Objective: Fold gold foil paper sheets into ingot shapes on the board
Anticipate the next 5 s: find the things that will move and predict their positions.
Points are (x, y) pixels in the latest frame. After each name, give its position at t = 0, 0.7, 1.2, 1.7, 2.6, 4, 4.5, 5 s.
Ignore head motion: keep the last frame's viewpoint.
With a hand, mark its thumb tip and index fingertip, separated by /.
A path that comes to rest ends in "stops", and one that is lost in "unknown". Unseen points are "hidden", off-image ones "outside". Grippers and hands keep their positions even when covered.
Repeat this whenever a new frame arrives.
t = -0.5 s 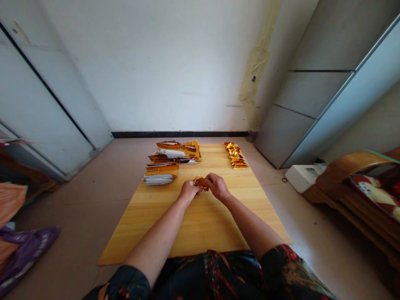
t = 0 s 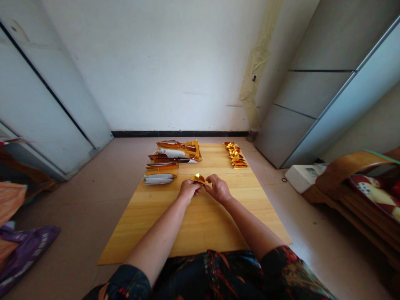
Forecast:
folded gold foil ingot: (201, 180) (199, 180) (201, 177) (205, 184) (202, 181) (203, 184) (207, 187) (207, 187)
left hand: (203, 185)/(202, 186) (204, 184)/(201, 186) (205, 181)/(206, 184) (200, 184)/(205, 180) (195, 177)/(200, 178) (199, 185)/(203, 176) (201, 189)/(206, 185) (203, 191)/(205, 189)

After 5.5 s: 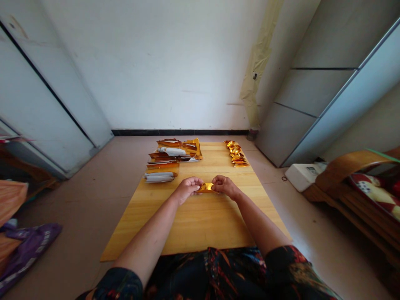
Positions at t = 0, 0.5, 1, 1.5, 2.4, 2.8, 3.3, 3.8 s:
left hand: (202, 188)/(202, 183) (201, 189)/(201, 187) (199, 187)/(202, 187) (200, 188)/(203, 181) (207, 187)/(206, 184) (206, 185)/(204, 182) (209, 182)/(204, 186) (208, 182)/(205, 186)
right hand: (212, 188)/(214, 184) (210, 188)/(211, 186) (209, 189)/(211, 186) (209, 188)/(210, 183) (208, 184)/(209, 175) (208, 186)/(208, 185) stops

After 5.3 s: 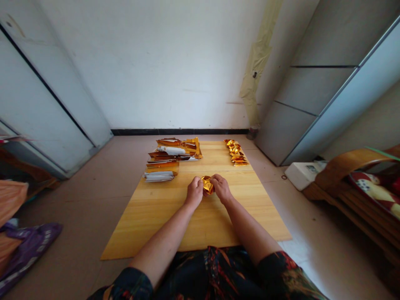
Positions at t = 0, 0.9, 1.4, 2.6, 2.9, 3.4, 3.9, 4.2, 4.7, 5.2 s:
left hand: (202, 180)/(203, 185) (207, 182)/(205, 189) (205, 186)/(206, 190) (208, 184)/(206, 190) (210, 187)/(208, 191) stops

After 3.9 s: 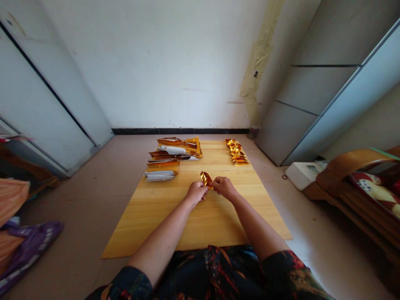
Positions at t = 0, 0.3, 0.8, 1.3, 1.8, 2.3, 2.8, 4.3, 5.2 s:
folded gold foil ingot: (206, 179) (206, 179) (207, 180) (207, 179) (229, 175) (242, 169) (241, 167) stops
left hand: (208, 187)/(206, 191) (209, 187)/(206, 190) (209, 187)/(207, 190) (209, 188)/(207, 191) (205, 188)/(204, 191) (207, 186)/(204, 190) (206, 187)/(203, 191) (199, 188)/(200, 189) (168, 161)/(169, 165)
right hand: (211, 184)/(213, 188) (211, 183)/(213, 187) (212, 182)/(213, 186) (214, 181)/(214, 183) (236, 174)/(234, 177) (247, 167)/(245, 168) (247, 165)/(244, 166) (236, 173)/(237, 171) (211, 182)/(212, 187)

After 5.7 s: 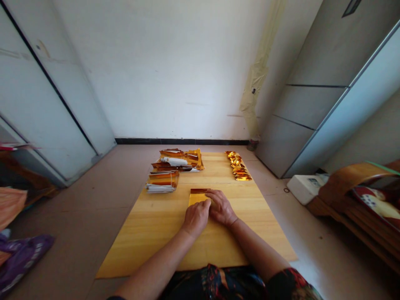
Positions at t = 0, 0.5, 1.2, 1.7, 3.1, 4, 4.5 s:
gold foil sheet with white back: (198, 197) (206, 199) (199, 189) (210, 200) (206, 201) (202, 199) (202, 199)
left hand: (205, 206)/(209, 206) (201, 213)/(205, 200) (200, 200)/(199, 194) (214, 221)/(211, 234) (199, 209)/(204, 207) (196, 203)/(199, 195) (197, 202)/(201, 200)
right hand: (211, 208)/(205, 196) (212, 206)/(212, 209) (217, 195)/(211, 189) (213, 192)/(214, 177) (214, 211)/(211, 203) (212, 191)/(212, 192) (211, 192)/(211, 191)

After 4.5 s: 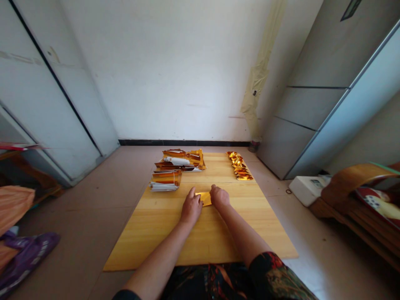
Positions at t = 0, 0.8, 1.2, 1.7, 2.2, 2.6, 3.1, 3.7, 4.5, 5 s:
right hand: (213, 191)/(213, 191) (213, 192)/(213, 191) (213, 192)/(213, 192) (213, 192)/(213, 192) (214, 192)/(213, 192) (214, 192)/(214, 191) (216, 190)/(217, 191) (210, 201)/(207, 202) (205, 204)/(209, 201) (215, 206)/(214, 202)

